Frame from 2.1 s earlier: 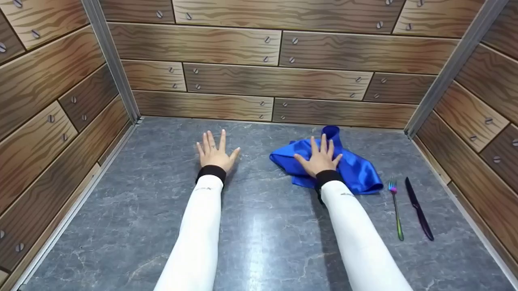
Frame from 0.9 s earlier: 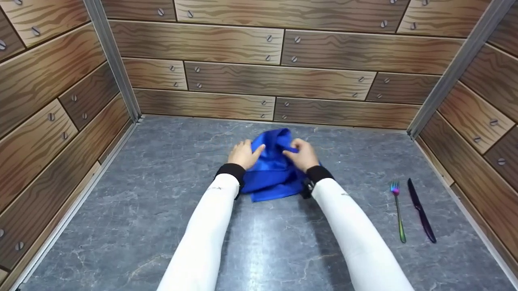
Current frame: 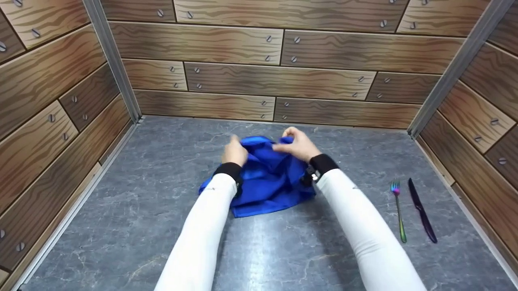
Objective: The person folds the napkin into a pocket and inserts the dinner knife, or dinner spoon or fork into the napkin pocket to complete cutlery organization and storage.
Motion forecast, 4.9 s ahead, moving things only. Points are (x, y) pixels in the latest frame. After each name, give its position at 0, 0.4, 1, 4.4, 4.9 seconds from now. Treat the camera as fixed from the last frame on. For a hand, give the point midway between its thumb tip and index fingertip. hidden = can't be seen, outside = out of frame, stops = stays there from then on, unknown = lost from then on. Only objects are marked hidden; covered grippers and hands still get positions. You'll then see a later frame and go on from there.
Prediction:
blue satin napkin: (264, 175) (270, 168) (268, 159) (258, 200) (257, 196)
left hand: (249, 148) (244, 136) (238, 137) (213, 157) (225, 146)
right hand: (286, 150) (318, 153) (332, 133) (305, 172) (324, 174)

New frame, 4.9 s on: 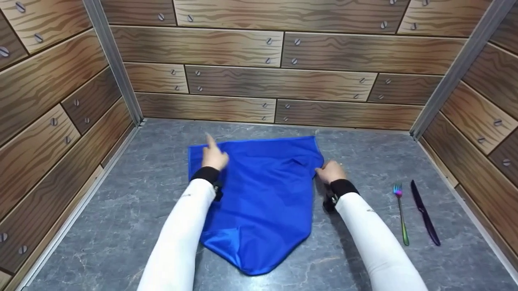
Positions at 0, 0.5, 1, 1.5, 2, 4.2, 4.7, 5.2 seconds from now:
blue satin napkin: (257, 198) (261, 190) (259, 184) (259, 184) (260, 181) (271, 193) (270, 193) (278, 189)
left hand: (225, 149) (255, 183) (257, 177) stops
right hand: (325, 176) (324, 163) (314, 178) (296, 185) (280, 189) (357, 216) (333, 192) (340, 191)

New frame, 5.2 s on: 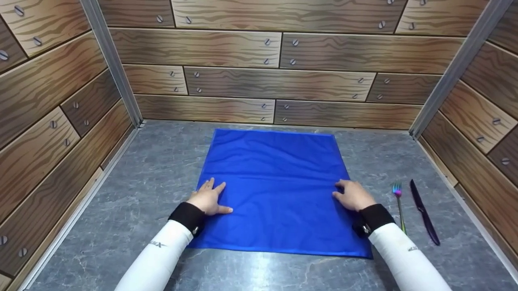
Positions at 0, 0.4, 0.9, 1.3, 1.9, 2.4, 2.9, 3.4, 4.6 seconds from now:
blue satin napkin: (278, 190) (279, 192) (277, 191) (277, 191) (277, 192) (277, 192) (279, 200) (279, 204) (280, 213)
left hand: (236, 199) (236, 201) (222, 169) (219, 163) (216, 164) (224, 152) (213, 160) (220, 168) (217, 175)
right hand: (339, 191) (341, 192) (354, 171) (351, 170) (353, 171) (349, 160) (360, 169) (354, 175) (357, 183)

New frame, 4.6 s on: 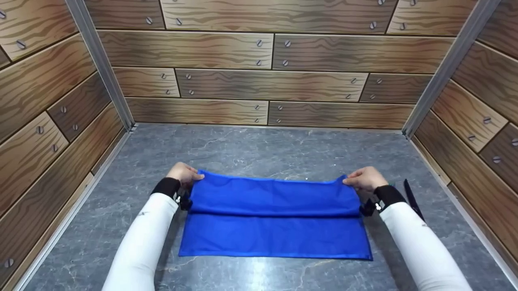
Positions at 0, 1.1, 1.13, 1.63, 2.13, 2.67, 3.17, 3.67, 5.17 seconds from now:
blue satin napkin: (275, 215) (276, 213) (276, 213) (272, 181) stops
left hand: (210, 178) (205, 217) (205, 217) (208, 187) (210, 192) (209, 200) (207, 202) stops
right hand: (351, 184) (364, 224) (364, 224) (354, 192) (353, 200) (357, 206) (358, 210) (360, 212) (362, 214)

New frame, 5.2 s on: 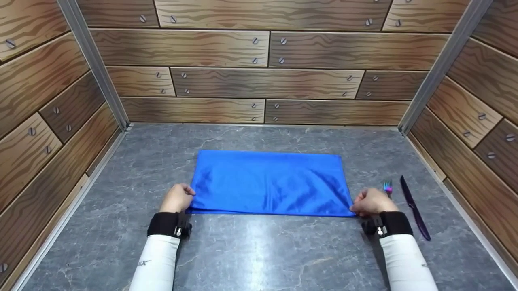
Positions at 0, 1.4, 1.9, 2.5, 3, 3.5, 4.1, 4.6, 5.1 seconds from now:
blue satin napkin: (271, 183) (271, 183) (271, 183) (270, 190) (270, 201) (270, 201) (271, 201) (282, 201) (289, 200)
left hand: (202, 199) (202, 202) (208, 195) (210, 213) (234, 202) (267, 177) (232, 175) (239, 176) (240, 178)
right hand: (359, 211) (360, 210) (345, 195) (335, 207) (316, 194) (264, 170) (307, 174) (335, 173) (354, 163)

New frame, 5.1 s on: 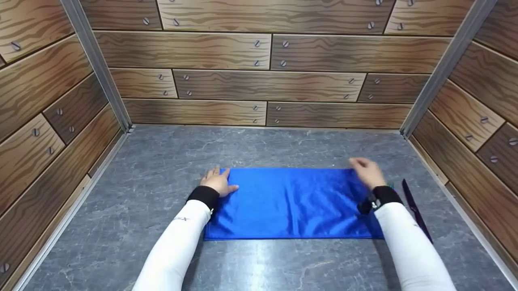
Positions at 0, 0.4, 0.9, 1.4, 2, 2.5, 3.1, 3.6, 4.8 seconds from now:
blue satin napkin: (291, 203) (292, 202) (294, 201) (301, 200) (289, 200) (273, 203) (262, 201) (275, 198) (281, 197)

